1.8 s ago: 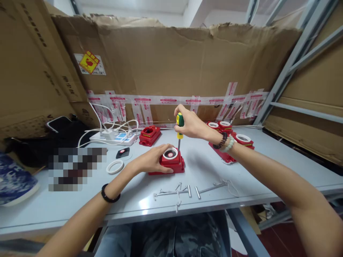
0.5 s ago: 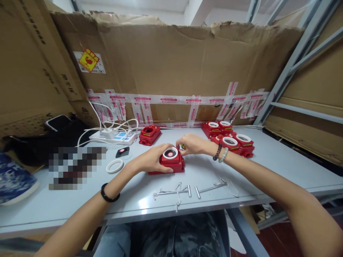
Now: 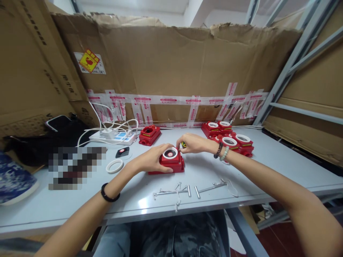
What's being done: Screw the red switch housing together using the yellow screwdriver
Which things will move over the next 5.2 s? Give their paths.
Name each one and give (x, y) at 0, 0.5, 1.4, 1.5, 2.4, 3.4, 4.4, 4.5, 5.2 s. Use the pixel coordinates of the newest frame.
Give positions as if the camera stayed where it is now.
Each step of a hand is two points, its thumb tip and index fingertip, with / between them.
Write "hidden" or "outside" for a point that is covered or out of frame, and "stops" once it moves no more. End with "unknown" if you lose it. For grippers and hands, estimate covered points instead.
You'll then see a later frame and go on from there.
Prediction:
yellow and green screwdriver: (183, 145) (183, 146) (193, 144) (189, 144) (187, 143) (180, 142) (182, 142) (183, 143) (186, 141)
right hand: (181, 152)/(177, 150) (180, 151)/(178, 150) (187, 112)/(194, 128) (186, 111)/(191, 127) (187, 115)/(190, 128) (172, 128)/(179, 128) (178, 134)/(179, 133) (182, 139)/(178, 136) (185, 138)/(175, 126)

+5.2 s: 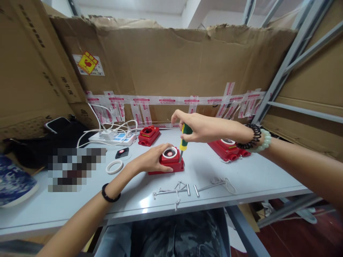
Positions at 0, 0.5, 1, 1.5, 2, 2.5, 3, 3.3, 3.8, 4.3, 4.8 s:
yellow and green screwdriver: (184, 141) (184, 142) (184, 141) (184, 141) (181, 141) (183, 139) (182, 137) (186, 134) (186, 148) (187, 145) (194, 134)
silver screw: hidden hidden hidden hidden hidden hidden hidden (180, 162) (181, 179) (178, 179) hidden
left hand: (172, 171)/(175, 149) (172, 171)/(175, 150) (172, 171)/(175, 150) (175, 166)/(174, 150) (174, 167)/(175, 149) (174, 167)/(174, 150) (174, 168)/(175, 150) (174, 167)/(174, 150) (173, 167)/(174, 145) (183, 183)/(179, 179) (168, 163)/(176, 148)
right hand: (184, 137)/(173, 126) (180, 138)/(177, 130) (184, 139)/(172, 123) (178, 135)/(176, 124) (181, 141)/(174, 130) (180, 135)/(178, 128) (182, 142)/(178, 128) (182, 129)/(181, 118) (183, 142)/(181, 132) (184, 138)/(184, 129) (191, 126)/(193, 116)

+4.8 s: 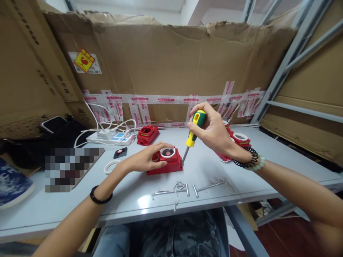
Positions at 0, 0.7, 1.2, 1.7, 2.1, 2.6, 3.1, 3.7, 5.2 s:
yellow and green screwdriver: (193, 133) (174, 136) (175, 139) (173, 141) (170, 146) (168, 148) (173, 147) (169, 144) (170, 144)
red housing cover with white ring: (168, 157) (157, 157) (158, 159) stops
red housing base: (166, 168) (158, 171) (160, 171) stops
left hand: (167, 163)/(175, 148) (164, 145)/(162, 141) (166, 144)/(167, 146) stops
right hand: (190, 125)/(192, 115) (169, 128)/(172, 121) (170, 132)/(173, 125) (163, 129)/(175, 127) (167, 139)/(170, 136) (160, 136)/(166, 134) (165, 135)/(167, 129) (165, 145)/(158, 133) (166, 137)/(161, 125)

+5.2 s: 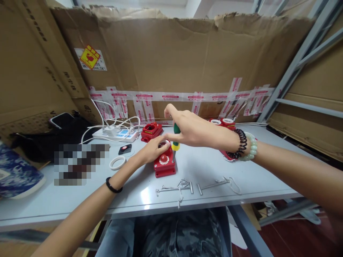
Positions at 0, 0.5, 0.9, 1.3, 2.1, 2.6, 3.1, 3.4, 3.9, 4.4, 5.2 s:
yellow and green screwdriver: (176, 141) (176, 140) (173, 140) (177, 140) (195, 170) (190, 175) (203, 187) (199, 176) (181, 143) (187, 141) (180, 146)
red housing cover with white ring: (164, 156) (164, 156) (164, 156) (164, 156) (164, 156) (164, 156) (164, 156) (166, 156) (167, 154) (170, 153) (171, 153)
red housing base: (165, 169) (164, 169) (165, 169) (165, 169) (164, 169) (165, 170) (165, 169) (167, 169) (169, 165) stops
left hand: (169, 143)/(170, 144) (170, 143)/(169, 145) (170, 144)/(169, 145) (170, 143)/(169, 145) (170, 143)/(170, 144) (170, 143)/(170, 144) (170, 143)/(170, 144) (170, 141)/(170, 140) (167, 153)/(171, 140) (174, 153)/(167, 143) (174, 154)/(172, 146)
right hand: (171, 135)/(167, 122) (174, 141)/(164, 123) (170, 141)/(162, 126) (172, 139)/(168, 118) (171, 155)/(180, 156) (170, 161)/(175, 161) (181, 178)/(186, 173) (181, 159)/(186, 160) (175, 124)/(179, 128) (181, 123)/(185, 126) (174, 131)/(169, 127)

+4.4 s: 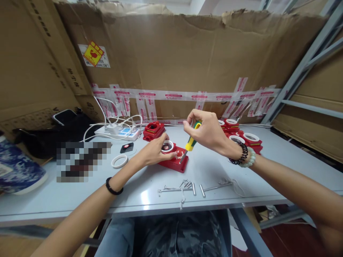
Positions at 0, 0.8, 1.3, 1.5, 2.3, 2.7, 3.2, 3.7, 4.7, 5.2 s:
yellow and green screwdriver: (191, 141) (184, 147) (189, 143) (184, 144) (189, 142) (186, 140) (184, 139) (183, 141) (187, 139) (187, 137)
right hand: (186, 123)/(190, 126) (178, 131)/(174, 127) (178, 135)/(190, 130) (179, 142)/(172, 133) (183, 132)/(180, 125) (181, 135)/(176, 125) (180, 136)/(179, 128) (180, 141)/(172, 131) (183, 137)/(179, 130) (184, 135)/(183, 123)

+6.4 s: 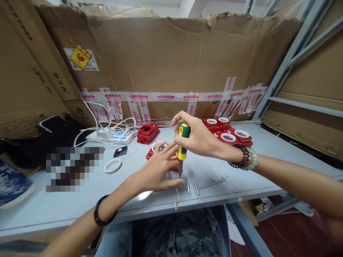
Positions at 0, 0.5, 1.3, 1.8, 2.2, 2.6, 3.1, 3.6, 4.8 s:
yellow and green screwdriver: (183, 146) (201, 132) (205, 164) (202, 160) (204, 150) (209, 145) (209, 146) (209, 147) (202, 165)
red housing cover with white ring: (163, 152) (163, 152) (165, 155) (167, 146) (174, 136) (182, 126) (182, 128) (181, 129) (135, 136)
small black plate: hidden hidden hidden (160, 161) (160, 161) (158, 150) (121, 152) (122, 149) hidden
left hand: (185, 183)/(179, 172) (166, 159)/(170, 147) (164, 162)/(163, 145) (161, 145)/(162, 137) (160, 135)/(162, 131) (158, 149)/(161, 148) (127, 146)/(124, 144) (159, 152)/(167, 153) (137, 146)/(133, 131)
right hand: (179, 137)/(174, 128) (195, 116)/(190, 105) (177, 174)/(174, 148) (173, 155)/(174, 143) (181, 135)/(184, 138) (188, 126)/(196, 131) (186, 130)/(192, 132) (186, 131)/(190, 132) (170, 166)/(171, 140)

